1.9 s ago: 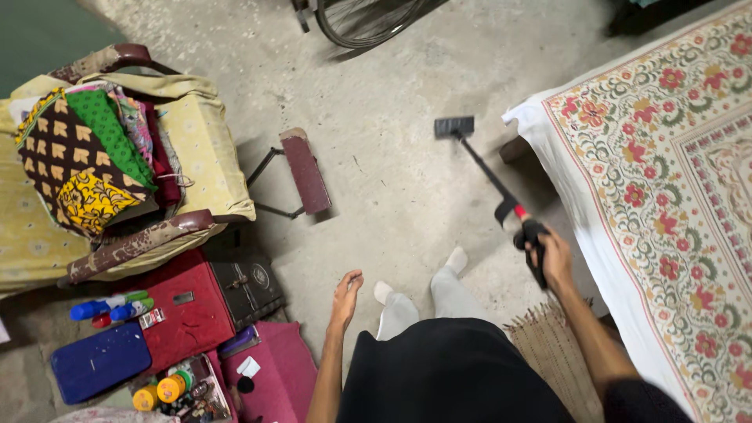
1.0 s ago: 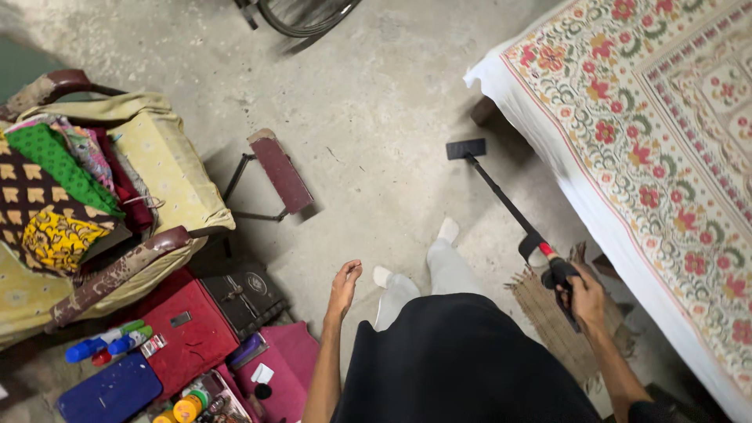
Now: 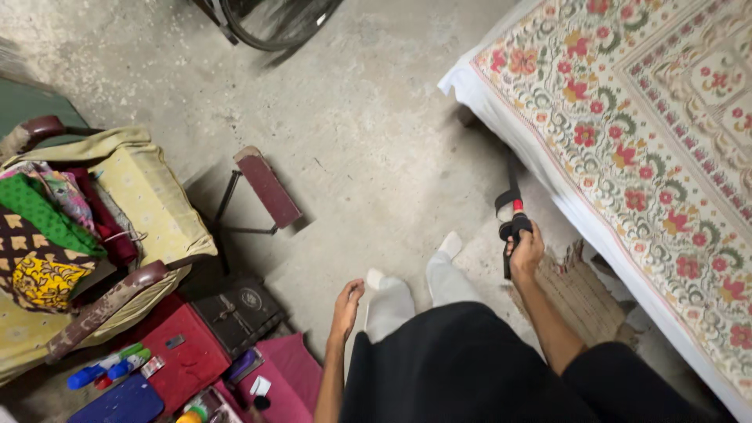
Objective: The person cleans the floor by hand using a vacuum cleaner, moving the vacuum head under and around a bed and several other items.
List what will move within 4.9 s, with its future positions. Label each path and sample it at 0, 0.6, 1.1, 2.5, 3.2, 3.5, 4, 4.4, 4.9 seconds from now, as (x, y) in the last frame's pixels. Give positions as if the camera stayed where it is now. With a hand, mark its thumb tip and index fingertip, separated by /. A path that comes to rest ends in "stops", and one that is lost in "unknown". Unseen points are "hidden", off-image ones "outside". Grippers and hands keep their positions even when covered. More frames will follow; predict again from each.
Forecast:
black and red stick vacuum cleaner: (515, 188) (470, 238) (478, 270) (449, 281) (502, 259) (439, 317) (526, 301) (569, 287) (455, 321)
left hand: (360, 287)/(361, 280) (335, 267)/(339, 260) (339, 262)/(344, 259) (340, 207)/(346, 206) (337, 220)/(341, 219) (344, 220)/(349, 218) (366, 228)/(369, 225) (373, 230)/(374, 228) (364, 212)/(368, 211)
right hand: (524, 233)/(526, 218) (476, 292)/(484, 278) (474, 328)/(484, 314) (424, 341)/(435, 329) (485, 305)/(491, 298) (407, 375)/(418, 364) (497, 354)/(502, 341) (545, 329)/(550, 319) (418, 365)/(425, 355)

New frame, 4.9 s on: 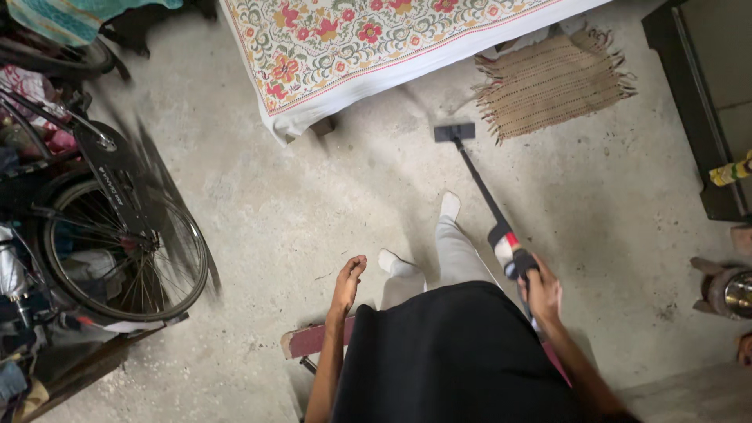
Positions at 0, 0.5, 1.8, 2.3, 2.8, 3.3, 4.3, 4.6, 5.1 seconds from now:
black and red stick vacuum cleaner: (497, 214) (513, 136) (509, 234) (552, 274) (565, 213) (557, 314) (738, 185) (722, 170) (601, 223)
left hand: (361, 264)/(363, 259) (372, 257)/(372, 253) (359, 294)/(362, 286) (395, 296)/(396, 288) (436, 310)/(433, 302) (431, 307)/(432, 299) (471, 284)/(465, 281) (473, 277)/(465, 273) (421, 264)/(421, 257)
right hand: (528, 266)/(522, 254) (548, 186)/(542, 173) (545, 290)/(542, 273) (587, 339)/(581, 318) (594, 259)/(593, 243) (580, 380)/(585, 362) (727, 221)/(721, 215) (707, 204)/(702, 196) (582, 258)/(583, 250)

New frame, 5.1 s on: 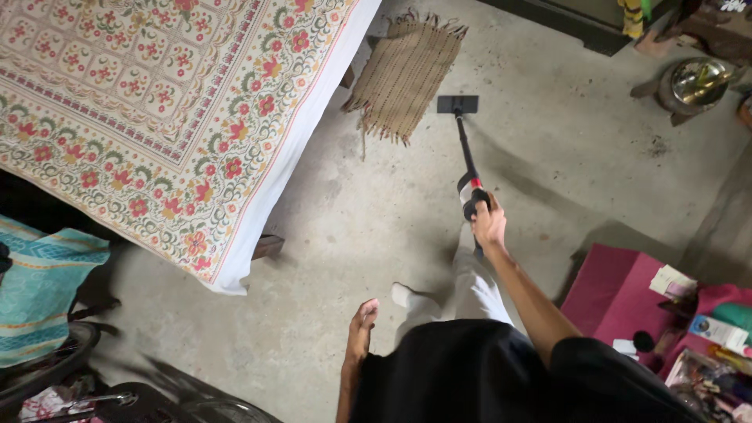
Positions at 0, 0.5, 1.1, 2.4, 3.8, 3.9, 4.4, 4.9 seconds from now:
black and red stick vacuum cleaner: (470, 165) (480, 253) (564, 101) (512, 191) (624, 70) (625, 88) (579, 161) (603, 165)
left hand: (373, 311)/(375, 302) (361, 335)/(366, 323) (402, 282)/(404, 275) (360, 219)/(365, 215) (437, 155)/(433, 154) (444, 139)/(441, 137) (451, 58)/(453, 56) (492, 27)/(496, 28)
right hand: (481, 202)/(479, 193) (518, 298)/(513, 281) (589, 144)/(580, 132) (524, 243)/(528, 234) (644, 110)/(639, 108) (644, 132)/(642, 129) (573, 216)/(580, 211) (577, 210)/(587, 210)

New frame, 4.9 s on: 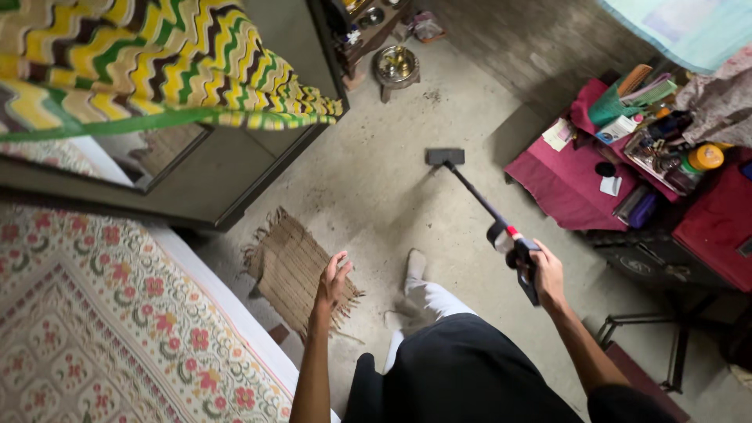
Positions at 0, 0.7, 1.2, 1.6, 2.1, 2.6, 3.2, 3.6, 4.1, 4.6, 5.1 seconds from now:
black and red stick vacuum cleaner: (495, 214) (483, 147) (437, 197) (421, 188) (510, 69) (497, 88) (413, 77) outside (411, 5) (399, 31) outside
left hand: (349, 263)/(344, 252) (345, 197)/(346, 191) (347, 144)/(353, 138) (351, 109)/(358, 107) (379, 60)/(381, 63) (388, 44)/(391, 50) (357, 21)/(364, 29) (339, 17)/(344, 27) (330, 22)/(336, 32) (342, 22)/(349, 31) (322, 22)/(329, 32)
right hand: (534, 254)/(531, 238) (495, 176)/(494, 172) (433, 241)/(435, 234) (409, 234)/(423, 229) (503, 101)/(510, 100) (485, 116)/(493, 116) (389, 105)/(400, 106) (414, 15)/(423, 19) (403, 29)/(407, 34) (390, 57)/(398, 59) outside

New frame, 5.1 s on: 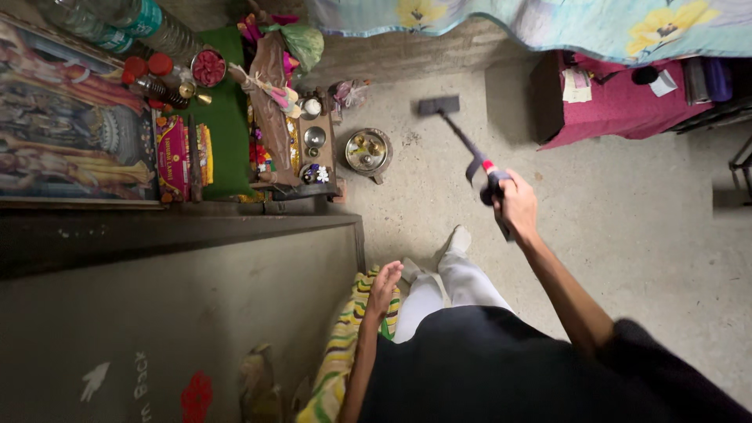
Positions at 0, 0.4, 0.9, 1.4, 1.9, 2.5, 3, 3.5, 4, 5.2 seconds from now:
black and red stick vacuum cleaner: (477, 154) (480, 151) (522, 270) (524, 164) (545, 185) (459, 125) (447, 138) (481, 136) (529, 244) (575, 264)
left hand: (397, 271)/(399, 263) (396, 274)/(399, 264) (415, 261)/(416, 252) (425, 249)/(425, 243) (442, 224)/(439, 220) (422, 248)/(421, 242) (419, 243)/(417, 238) (409, 223)/(411, 219) (422, 210)/(424, 209) (467, 213)/(468, 211)
right hand: (506, 184)/(499, 174) (504, 184)/(503, 174) (558, 331)/(556, 312) (552, 211)/(551, 194) (581, 236)/(576, 219) (496, 160)/(488, 147) (484, 169)/(478, 156) (519, 172)/(516, 158) (544, 309)/(548, 293) (591, 325)/(593, 310)

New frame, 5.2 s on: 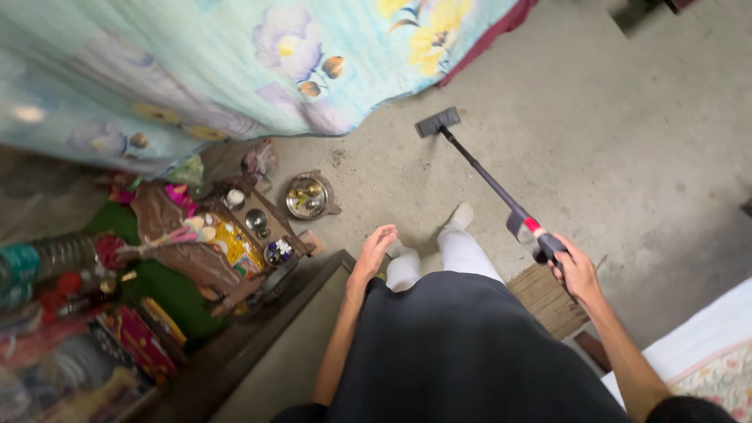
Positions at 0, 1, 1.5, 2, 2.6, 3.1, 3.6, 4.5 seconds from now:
black and red stick vacuum cleaner: (513, 206) (476, 166) (580, 279) (507, 237) (547, 311) (583, 359) (513, 309) (530, 357)
left hand: (392, 234)/(395, 227) (422, 298)/(420, 287) (447, 315)/(444, 302) (450, 346)/(448, 330) (461, 389)/(457, 371) (483, 395)/(480, 377) (469, 417)/(465, 398) (475, 419)/(470, 401)
right hand: (558, 253)/(553, 235) (514, 192)/(505, 179) (643, 334)/(631, 310) (556, 272)/(545, 250) (601, 351)/(588, 331) (640, 414)/(628, 387) (557, 337)/(545, 317) (589, 400)/(574, 376)

